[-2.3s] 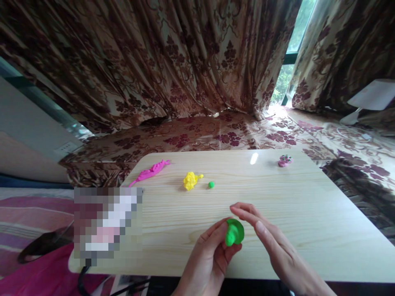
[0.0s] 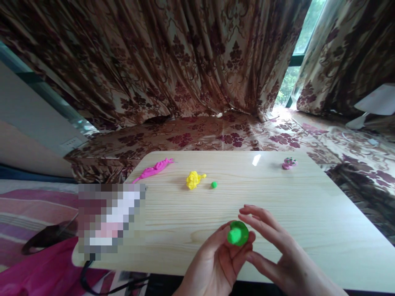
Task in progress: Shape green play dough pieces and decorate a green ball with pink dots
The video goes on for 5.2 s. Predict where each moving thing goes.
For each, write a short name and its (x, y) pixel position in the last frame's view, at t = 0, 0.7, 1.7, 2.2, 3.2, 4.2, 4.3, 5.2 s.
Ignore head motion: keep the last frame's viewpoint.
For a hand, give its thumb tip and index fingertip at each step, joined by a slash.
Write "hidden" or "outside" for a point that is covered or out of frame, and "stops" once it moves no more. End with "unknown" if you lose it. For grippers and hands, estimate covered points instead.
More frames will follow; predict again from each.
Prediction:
green play dough stem with flared base: (238, 234) (242, 246) (236, 236) (240, 244) (240, 243) (235, 235) (235, 234) (239, 220)
left hand: (232, 228)/(237, 223) (236, 234)/(239, 227) (230, 226)/(237, 221) (236, 234)/(239, 228) (234, 232)/(240, 228) (230, 225)/(236, 222) (231, 226)/(236, 222) (211, 220)/(230, 214)
right hand: (251, 251)/(242, 214) (258, 272)/(245, 225) (249, 246)/(239, 221) (255, 251)/(241, 223) (253, 253)/(241, 221) (254, 245)/(241, 219) (252, 250)/(240, 218) (242, 229)/(235, 219)

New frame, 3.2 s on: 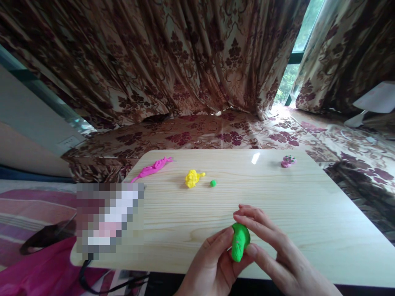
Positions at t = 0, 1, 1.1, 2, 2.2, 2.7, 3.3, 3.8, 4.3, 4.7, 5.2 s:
green play dough stem with flared base: (239, 241) (235, 233) (234, 232) (239, 219) (236, 220) (235, 219) (243, 218) (247, 216) (239, 217) stops
left hand: (234, 230)/(240, 226) (229, 223)/(236, 220) (230, 224)/(236, 220) (210, 219)/(229, 212) (189, 219)/(198, 205) (202, 226)/(206, 212) (243, 219)/(249, 213) (246, 220)/(253, 216) (237, 224)/(241, 215) (234, 226)/(237, 213) (219, 226)/(223, 213)
right hand: (252, 251)/(240, 219) (254, 243)/(241, 217) (251, 248)/(240, 216) (241, 227)/(234, 217) (240, 222)/(234, 216) (240, 223)/(232, 208) (260, 230)/(245, 220) (257, 224)/(250, 207) (244, 221)/(240, 220) (243, 220)/(239, 218) (240, 222)/(237, 221)

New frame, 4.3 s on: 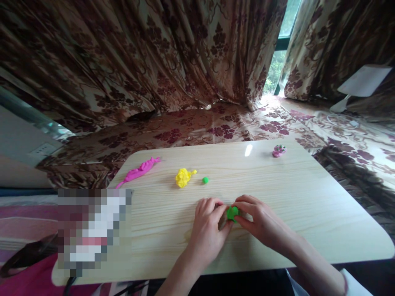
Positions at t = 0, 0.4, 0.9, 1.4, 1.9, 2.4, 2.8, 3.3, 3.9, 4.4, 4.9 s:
green play dough stem with flared base: (232, 214) (231, 214) (230, 216) (235, 223) (233, 227) (228, 232) (228, 234) (230, 232) stops
left hand: (230, 221)/(234, 211) (227, 223)/(230, 210) (212, 226)/(215, 211) (222, 232)/(234, 217) (203, 216)/(227, 209) (208, 215)/(230, 215) (211, 217)/(230, 217) (206, 220)/(228, 212) (206, 220)/(229, 213) (208, 221)/(230, 212) (209, 221)/(230, 214)
right hand: (237, 218)/(233, 217) (236, 216)/(232, 215) (233, 218)/(230, 218) (238, 230)/(232, 220) (237, 235)/(229, 226) (235, 239)/(225, 229) (234, 241)/(223, 233) (236, 240)/(224, 229) (237, 239)/(227, 223) (235, 239)/(225, 228) (234, 241)/(228, 237)

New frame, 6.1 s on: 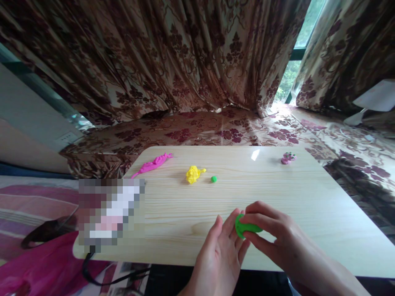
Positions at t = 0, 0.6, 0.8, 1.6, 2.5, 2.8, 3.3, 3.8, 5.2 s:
right hand: (248, 234)/(242, 234) (249, 234)/(239, 216) (249, 235)/(241, 227) (249, 235)/(239, 218) (251, 237)/(244, 231) (252, 233)/(243, 225) (252, 237)/(247, 241) (251, 233)/(244, 226) (251, 235)/(243, 233)

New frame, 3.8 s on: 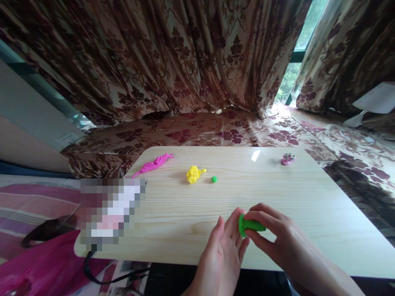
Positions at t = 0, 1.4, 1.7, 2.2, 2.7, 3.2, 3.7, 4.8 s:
right hand: (251, 232)/(244, 225) (251, 234)/(243, 232) (252, 234)/(248, 237) (251, 236)/(242, 234) (250, 235)/(247, 236) (253, 233)/(245, 226) (250, 231)/(244, 232) (246, 233)/(239, 229)

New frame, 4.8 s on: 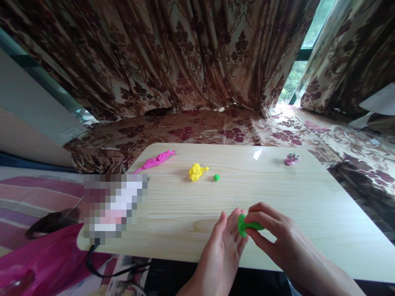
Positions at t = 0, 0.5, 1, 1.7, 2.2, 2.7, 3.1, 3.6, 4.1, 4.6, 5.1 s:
green play dough stem with flared base: (247, 225) (245, 227) (245, 227) (247, 227) (248, 224) (247, 225) (250, 226) (244, 222) (243, 221) (250, 230) (251, 237)
left hand: (223, 213)/(244, 209) (226, 214)/(246, 210) (226, 214)/(246, 209) (220, 214)/(243, 208) (223, 214)/(243, 208) (225, 214)/(244, 208) (226, 217)/(245, 210) (234, 220)/(241, 209) (237, 215)/(239, 208) (250, 221)/(257, 217) (250, 224)/(260, 225)
right hand: (249, 233)/(242, 228) (247, 232)/(241, 234) (247, 232)/(240, 234) (249, 240)/(242, 230) (251, 233)/(245, 227) (249, 238)/(244, 224) (254, 234)/(243, 225) (251, 231)/(242, 214) (252, 228)/(244, 213) (257, 223)/(246, 212) (264, 224)/(244, 213)

